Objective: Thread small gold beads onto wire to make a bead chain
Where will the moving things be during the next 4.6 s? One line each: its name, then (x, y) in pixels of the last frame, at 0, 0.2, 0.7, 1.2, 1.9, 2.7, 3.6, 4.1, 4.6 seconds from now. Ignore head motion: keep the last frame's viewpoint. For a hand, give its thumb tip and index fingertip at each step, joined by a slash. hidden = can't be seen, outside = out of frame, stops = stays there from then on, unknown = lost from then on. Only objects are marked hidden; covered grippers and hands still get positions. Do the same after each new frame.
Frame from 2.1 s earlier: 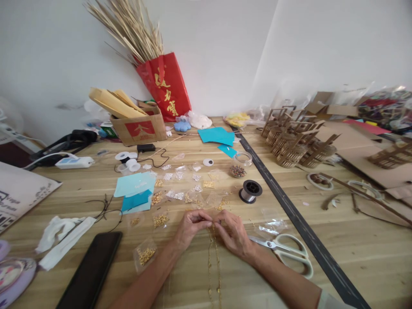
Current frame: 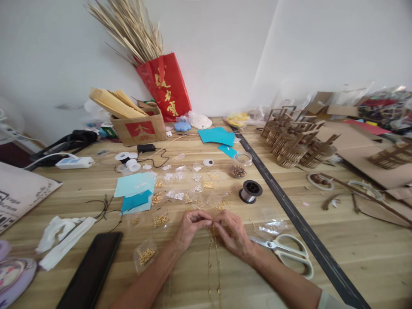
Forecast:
gold bead chain on wire: (214, 264) (214, 265) (214, 266) (214, 265) (214, 265) (214, 266) (213, 270) (212, 280) (213, 283)
left hand: (214, 223)/(211, 221) (214, 224)/(210, 222) (213, 225)/(211, 221) (214, 223)/(210, 222) (213, 220)/(212, 223) (213, 218)/(211, 222) (212, 216)/(210, 221) (215, 214)/(218, 208) (231, 217)/(230, 219)
right hand: (216, 225)/(213, 226) (215, 224)/(212, 226) (215, 224)/(213, 226) (215, 224)/(213, 226) (215, 223)/(213, 226) (215, 223)/(215, 225) (217, 220)/(215, 223) (227, 216)/(227, 220) (230, 211)/(230, 213)

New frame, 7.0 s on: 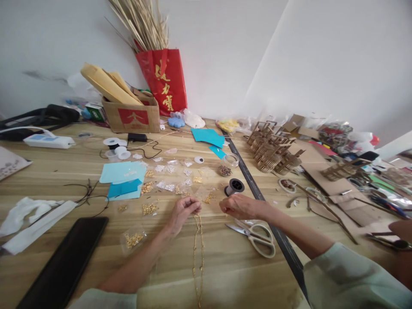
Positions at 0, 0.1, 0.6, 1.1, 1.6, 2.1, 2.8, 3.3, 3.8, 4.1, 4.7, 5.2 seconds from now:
left hand: (203, 203)/(201, 207) (202, 201)/(200, 205) (199, 196)/(199, 197) (207, 203)/(206, 205) (207, 203)/(206, 205) (211, 210)/(208, 212) (212, 211)/(209, 214) (205, 207)/(201, 210) (204, 207)/(201, 210) (196, 200)/(192, 203) (191, 195)/(189, 199) (212, 210)/(207, 214)
right hand: (229, 209)/(228, 215) (232, 205)/(232, 211) (222, 192)/(222, 194) (209, 193)/(209, 194) (210, 192)/(212, 193) (209, 191)/(210, 194) (212, 186)/(214, 189) (231, 188)/(227, 183) (214, 205)/(210, 204) (235, 209)/(236, 216) (265, 219)/(262, 221) (258, 206)/(252, 198)

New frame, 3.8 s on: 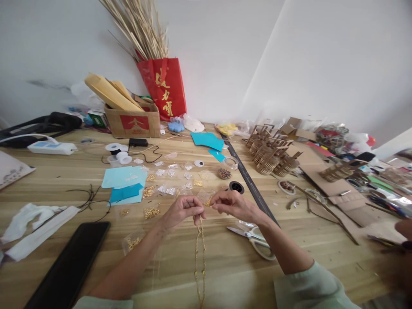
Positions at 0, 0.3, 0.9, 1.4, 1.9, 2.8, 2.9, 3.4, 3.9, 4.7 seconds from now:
left hand: (205, 210)/(202, 213) (197, 203)/(193, 206) (192, 198)/(190, 202) (213, 213)/(208, 217) (210, 218)/(206, 221) (206, 213)/(203, 217) (205, 212)/(203, 216) (199, 207)/(198, 210) (201, 209)/(199, 212) (195, 217)/(197, 221)
right hand: (214, 208)/(210, 206) (236, 211)/(237, 218) (265, 221)/(262, 224) (258, 208)/(252, 200) (212, 216)/(210, 218) (205, 213)/(202, 216) (205, 213)/(203, 217) (203, 208)/(204, 210) (201, 207)/(199, 210) (204, 205)/(205, 210)

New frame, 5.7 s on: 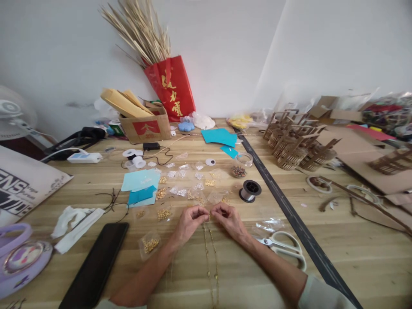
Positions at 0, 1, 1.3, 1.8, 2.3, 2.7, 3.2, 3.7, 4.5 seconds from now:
right hand: (212, 213)/(213, 217) (212, 219)/(210, 223) (211, 218)/(211, 221) (212, 213)/(212, 218) (213, 213)/(213, 218) (212, 214)/(213, 218) (210, 215)/(211, 220) (211, 214)/(211, 218) (231, 209)/(227, 216)

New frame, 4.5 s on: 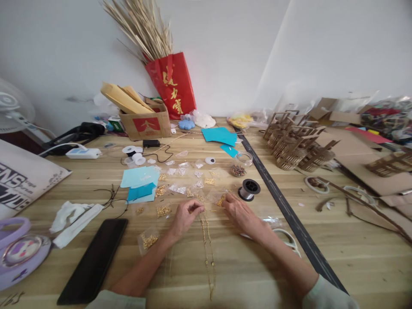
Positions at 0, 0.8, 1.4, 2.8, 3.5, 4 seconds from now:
left hand: (206, 207)/(203, 211) (206, 204)/(205, 208) (212, 202)/(214, 206) (214, 205)/(215, 207) stops
right hand: (230, 207)/(226, 213) (220, 197)/(215, 199) (218, 198)/(214, 202) (214, 203)/(214, 206) (222, 200)/(214, 200) (223, 202)/(213, 200)

